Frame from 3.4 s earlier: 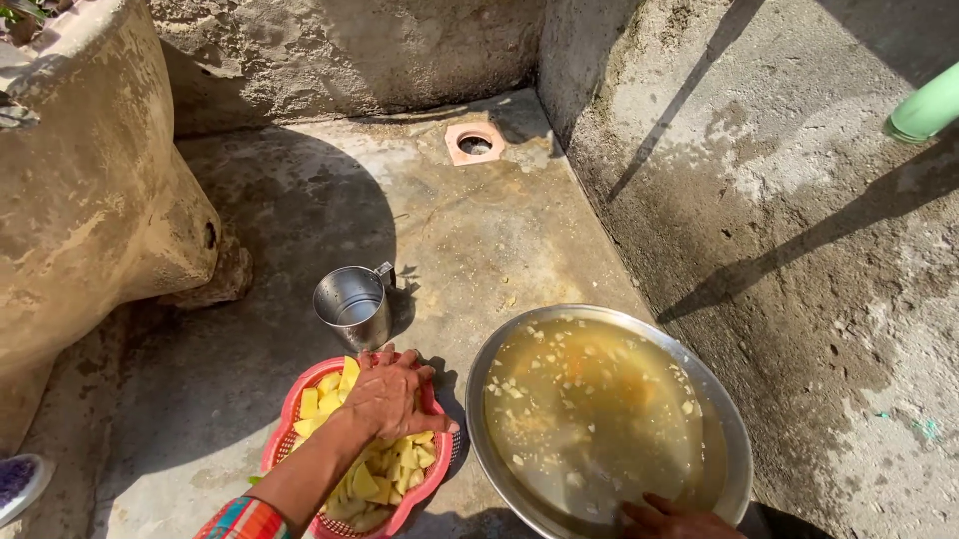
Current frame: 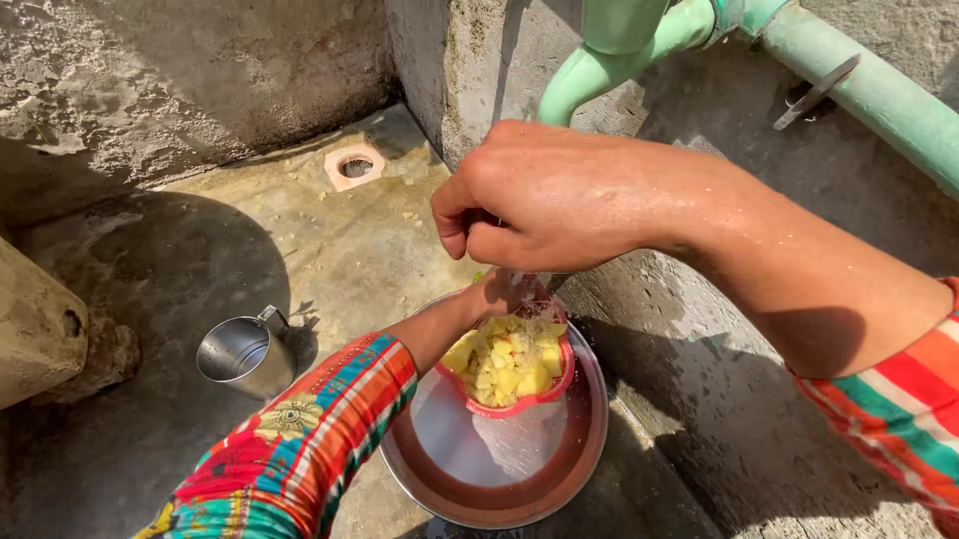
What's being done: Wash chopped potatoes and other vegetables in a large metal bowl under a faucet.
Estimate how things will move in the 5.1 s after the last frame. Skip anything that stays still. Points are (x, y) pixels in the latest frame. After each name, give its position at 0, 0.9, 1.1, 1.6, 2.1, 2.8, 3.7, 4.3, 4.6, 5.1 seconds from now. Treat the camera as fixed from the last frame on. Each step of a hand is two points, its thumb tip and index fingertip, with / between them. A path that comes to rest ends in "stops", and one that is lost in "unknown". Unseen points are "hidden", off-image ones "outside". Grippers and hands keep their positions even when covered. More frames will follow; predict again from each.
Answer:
pink plastic colander of chopped vegetables: (506, 356) (500, 347) (504, 348) (495, 334) (497, 335) (496, 339) (492, 341) (490, 340) (481, 339) (509, 338)
left hand: (526, 302)/(539, 297) (474, 280)/(465, 253) (480, 307)/(485, 280) (524, 378)/(529, 345) (483, 368)/(475, 334) (536, 384)/(532, 350) (465, 342)/(483, 328) (473, 336)/(474, 322) (494, 359)/(494, 343) (458, 346)/(464, 333)
right hand: (456, 166)/(449, 179) (526, 283)/(507, 292) (521, 275)/(504, 282) (522, 284)/(505, 291) (522, 279)/(508, 290) (528, 288)/(515, 293) (531, 283)/(520, 294) (528, 292)/(521, 300) (527, 291)/(523, 299) (563, 346)/(562, 344)

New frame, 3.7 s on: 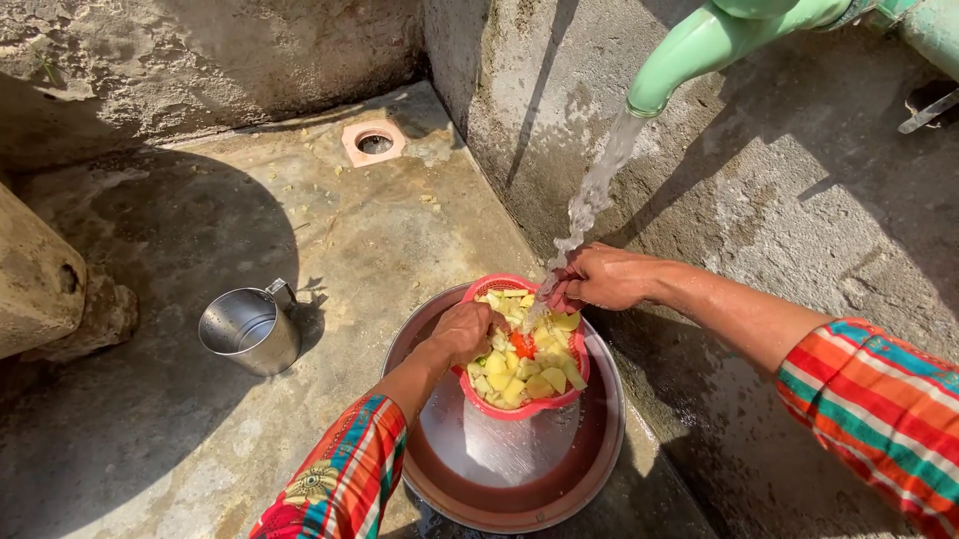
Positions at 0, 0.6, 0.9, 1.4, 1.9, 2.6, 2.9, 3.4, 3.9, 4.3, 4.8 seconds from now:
pink plastic colander of chopped vegetables: (518, 347) (514, 345) (504, 344) (525, 342) (452, 399) (435, 408) (433, 408) (431, 409) (444, 410) (505, 381) (508, 382)
left hand: (482, 344)/(502, 330) (491, 337)/(493, 323) (519, 367)/(518, 350) (480, 349)/(488, 336) (530, 320)/(539, 319) (509, 310)/(506, 315) (507, 312)/(501, 316) (496, 312)/(485, 315) (515, 308)/(500, 308) (524, 323)/(520, 322) (530, 321)/(531, 311)
right hand: (567, 290)/(552, 300) (561, 298)/(551, 306) (559, 297)/(552, 305) (583, 357)/(580, 353) (527, 433)/(523, 375) (515, 452)/(509, 405) (514, 452)/(509, 404) (508, 450)/(506, 402) (513, 432)/(504, 402) (563, 394)/(559, 374) (556, 416)/(544, 382)

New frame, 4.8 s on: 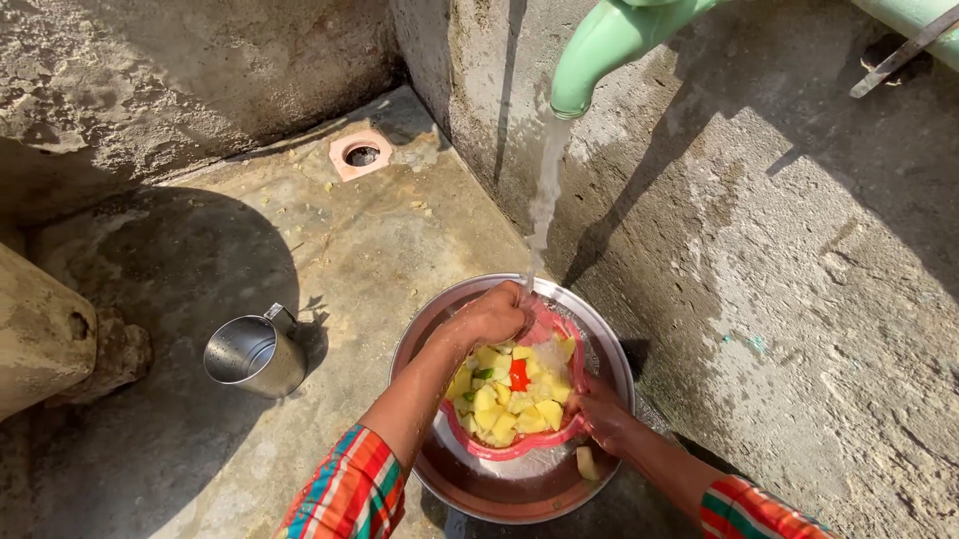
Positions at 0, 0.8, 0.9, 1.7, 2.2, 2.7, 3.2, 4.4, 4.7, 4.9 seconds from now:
pink plastic colander of chopped vegetables: (512, 380) (528, 289) (536, 280) (524, 301) (496, 309) (505, 295) (509, 301) (511, 357) stops
left hand: (524, 317)/(525, 307) (528, 441)/(534, 418) (526, 459)/(534, 421) (587, 353)/(588, 273) (518, 301)/(529, 256) (573, 308)/(590, 257) (519, 344)/(549, 310) (432, 363)/(440, 361) (424, 349)/(441, 333) (436, 358)/(445, 353)
right hand: (566, 408)/(551, 374) (597, 337)/(588, 296) (603, 333)/(594, 292) (598, 350)/(590, 303) (570, 354)/(559, 304) (574, 341)/(568, 298) (577, 364)/(583, 340) (570, 408)/(578, 376) (569, 399)/(578, 359) (569, 404)/(578, 366)

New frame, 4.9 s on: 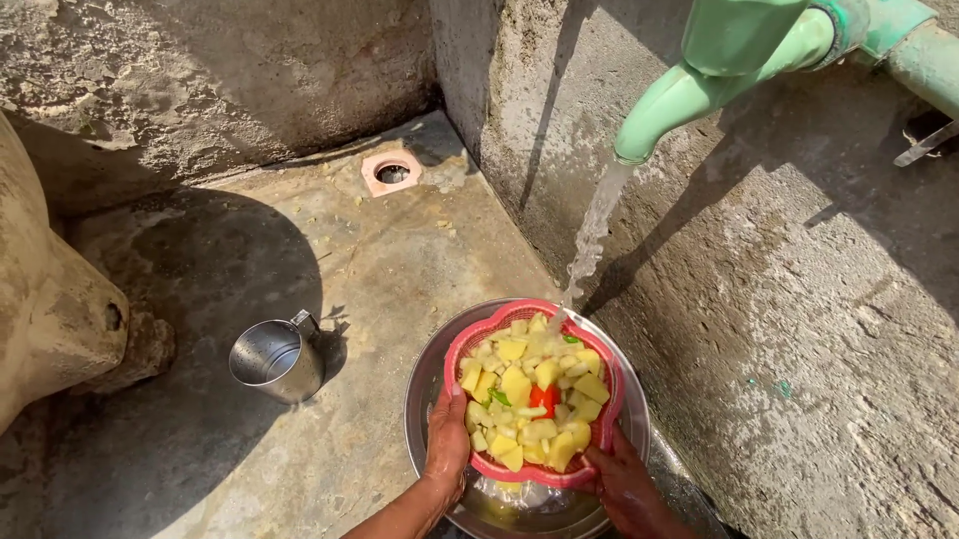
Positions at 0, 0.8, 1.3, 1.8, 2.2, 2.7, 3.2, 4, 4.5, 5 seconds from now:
pink plastic colander of chopped vegetables: (532, 394) (536, 398) (534, 378) (546, 405) (551, 419) (556, 397) (568, 378) (565, 341) (555, 297) (550, 307)
left hand: (457, 393)/(463, 389) (448, 403)/(462, 389) (452, 390)/(470, 376) (466, 403)/(471, 384) (473, 410)/(480, 393) (481, 386)/(486, 368) (490, 353)/(486, 332) (463, 325)/(464, 330) (480, 477)/(481, 475) (599, 420)/(601, 406)
right hand: (583, 450)/(591, 412) (586, 465)/(606, 410) (590, 444)/(600, 388) (598, 462)/(608, 424) (607, 472)/(617, 434) (608, 453)/(613, 421) (612, 442)/(615, 408) (613, 402)/(620, 358) (608, 361)/(614, 310) (623, 371)/(617, 330)

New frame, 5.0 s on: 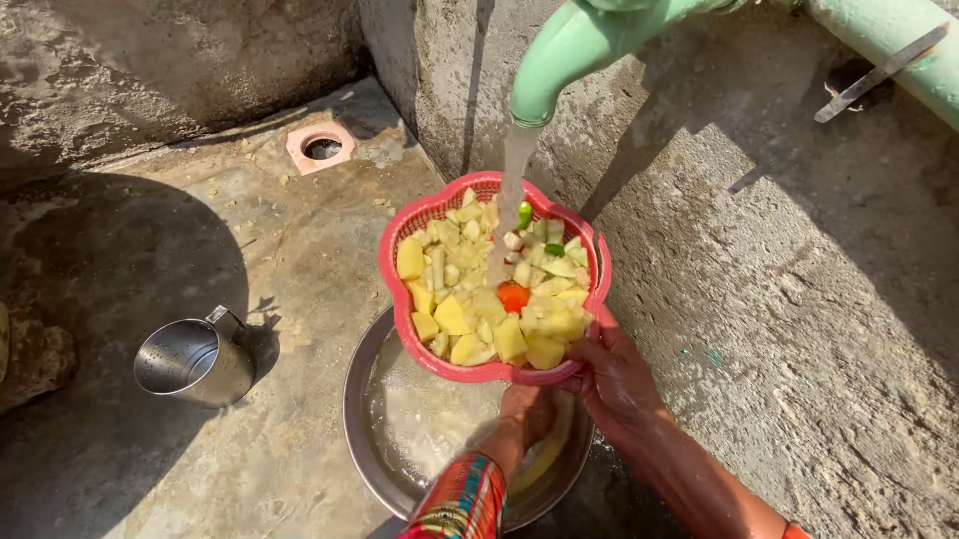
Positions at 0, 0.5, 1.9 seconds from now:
pink plastic colander of chopped vegetables: (494, 279) (510, 326) outside
left hand: (556, 390)/(558, 376) (324, 256)/(342, 264) outside
right hand: (570, 345)/(566, 301) (583, 400)/(586, 348) outside

